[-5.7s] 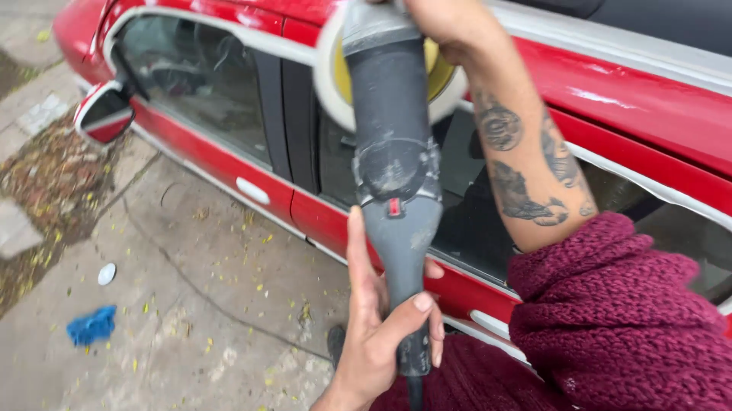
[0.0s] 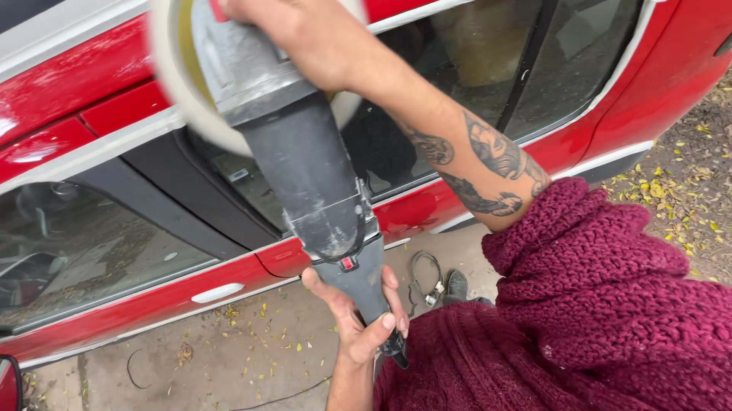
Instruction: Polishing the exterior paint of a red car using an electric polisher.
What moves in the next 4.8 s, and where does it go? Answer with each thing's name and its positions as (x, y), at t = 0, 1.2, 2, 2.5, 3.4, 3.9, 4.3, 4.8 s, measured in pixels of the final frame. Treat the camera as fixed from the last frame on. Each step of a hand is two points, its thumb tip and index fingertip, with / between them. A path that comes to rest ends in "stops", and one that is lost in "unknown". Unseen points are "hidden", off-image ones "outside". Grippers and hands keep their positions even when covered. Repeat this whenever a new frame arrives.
gray electric polisher with yellow and white pad: (286, 143) (573, 104) (404, 165) (282, 169) (603, 62) outside (606, 52) (351, 108)
left hand: (395, 317)/(307, 267) (525, 305)/(500, 230) (443, 339)/(393, 286) (399, 320)/(317, 285) (559, 264)/(524, 199) (606, 250)/(613, 168) (511, 254)/(477, 169) (394, 275)/(329, 206)
right hand: (233, 35)/(217, 20) outside (417, 55)/(381, 31) (249, 97)/(215, 68) outside outside outside outside

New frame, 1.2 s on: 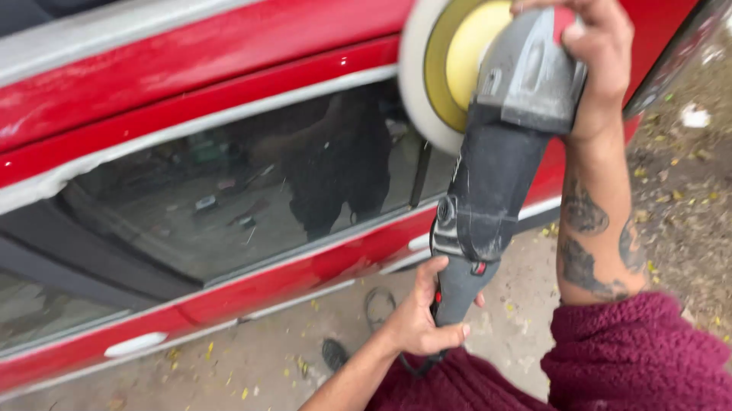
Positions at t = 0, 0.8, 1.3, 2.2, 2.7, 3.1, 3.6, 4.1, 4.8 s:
gray electric polisher with yellow and white pad: (509, 146) (355, 192) (229, 190) (535, 111) (647, 92) (537, 102) (303, 134) (226, 186) (544, 67)
left hand: (467, 329)/(445, 257) (391, 363)/(343, 309) (347, 344)/(265, 307) (499, 290)/(468, 228) (540, 278)/(546, 204) (456, 281)/(428, 196) (343, 299)/(282, 226) (327, 319)/(277, 269) (471, 262)/(422, 188)
right hand: (575, 44)/(555, 24) (363, 94)/(331, 67) (187, 123)/(155, 90) outside outside (641, 14)/outside (311, 11)/(281, 3) (167, 94)/(147, 84) outside

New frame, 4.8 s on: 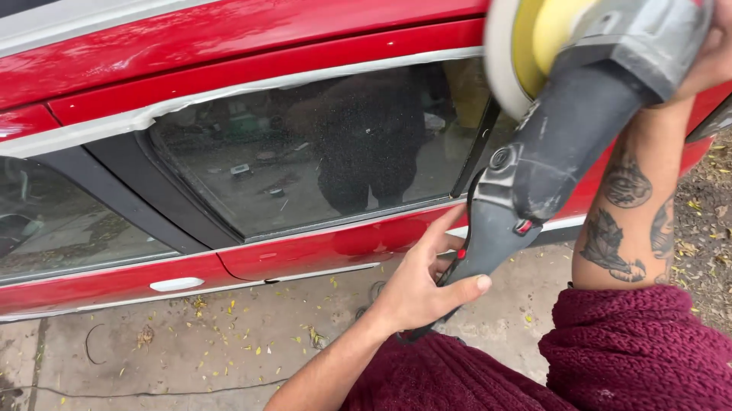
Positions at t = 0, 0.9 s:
gray electric polisher with yellow and white pad: (595, 97) (292, 137)
left hand: (484, 288)/(445, 202) (309, 320)/(273, 285)
right hand: (643, 3)/outside (320, 24)/(308, 27)

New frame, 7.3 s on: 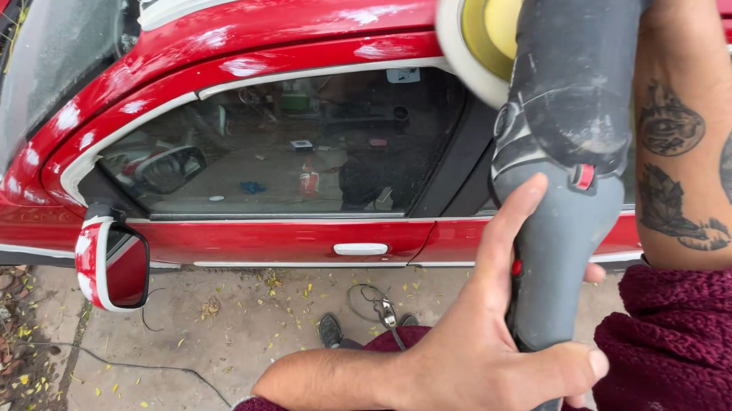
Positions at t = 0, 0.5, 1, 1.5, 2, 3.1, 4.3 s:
gray electric polisher with yellow and white pad: (572, 74) (454, 69) (249, 100) (181, 176) (156, 130) (274, 184) (574, 152)
left hand: (570, 378)/(509, 205) (500, 366)/(412, 192) (316, 339)/(237, 229) (199, 405)/(146, 307) (152, 373)/(102, 262) (327, 381)/(265, 319) (467, 378)/(477, 296)

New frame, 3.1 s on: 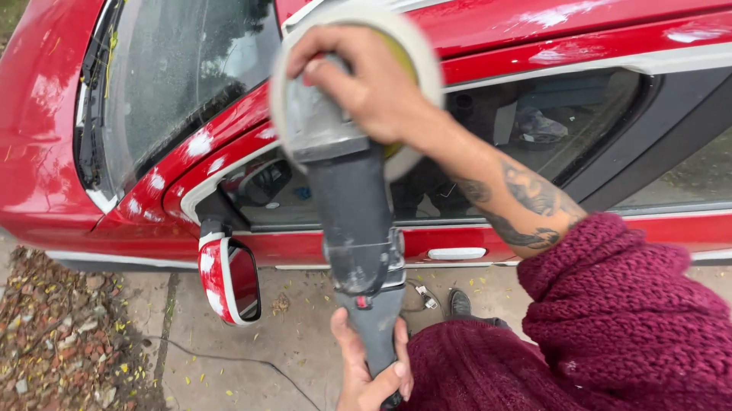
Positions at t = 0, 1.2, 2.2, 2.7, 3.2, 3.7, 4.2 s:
gray electric polisher with yellow and white pad: (341, 177) (670, 120) (308, 164) (344, 125) (591, 91) (644, 218) (290, 263)
left hand: (398, 367)/(333, 309) (551, 361)/(555, 279) (383, 320)/(327, 277) (393, 322)/(335, 265) (549, 333)/(512, 243) (575, 336)/(550, 275) (410, 325)/(381, 307)
right hand: (315, 73)/(300, 72) outside (265, 83)/(258, 82) (322, 20)/(309, 21) unknown

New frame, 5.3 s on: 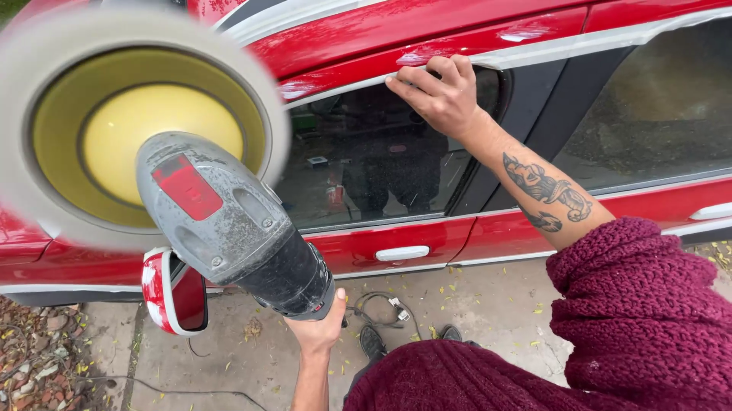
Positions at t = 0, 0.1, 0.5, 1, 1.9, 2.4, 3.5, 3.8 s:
gray electric polisher with yellow and white pad: (223, 223) (216, 224) (236, 229) (232, 232) (237, 226) (225, 217) (594, 240) (647, 199)
left hand: (341, 294)/(323, 277) (339, 293)/(321, 278) (350, 296)/(330, 280) (352, 296)/(330, 278) (347, 292)/(326, 275) (344, 288)/(327, 274) (510, 347)/(499, 283) (598, 348)/(522, 265)
right hand: (399, 85)/(389, 79) (388, 89)/(376, 84) (373, 94)/(362, 89) (360, 95)/(357, 95) (335, 101)/(323, 94) (456, 56)/(456, 55) (717, 210)/(634, 178) outside/(664, 121)

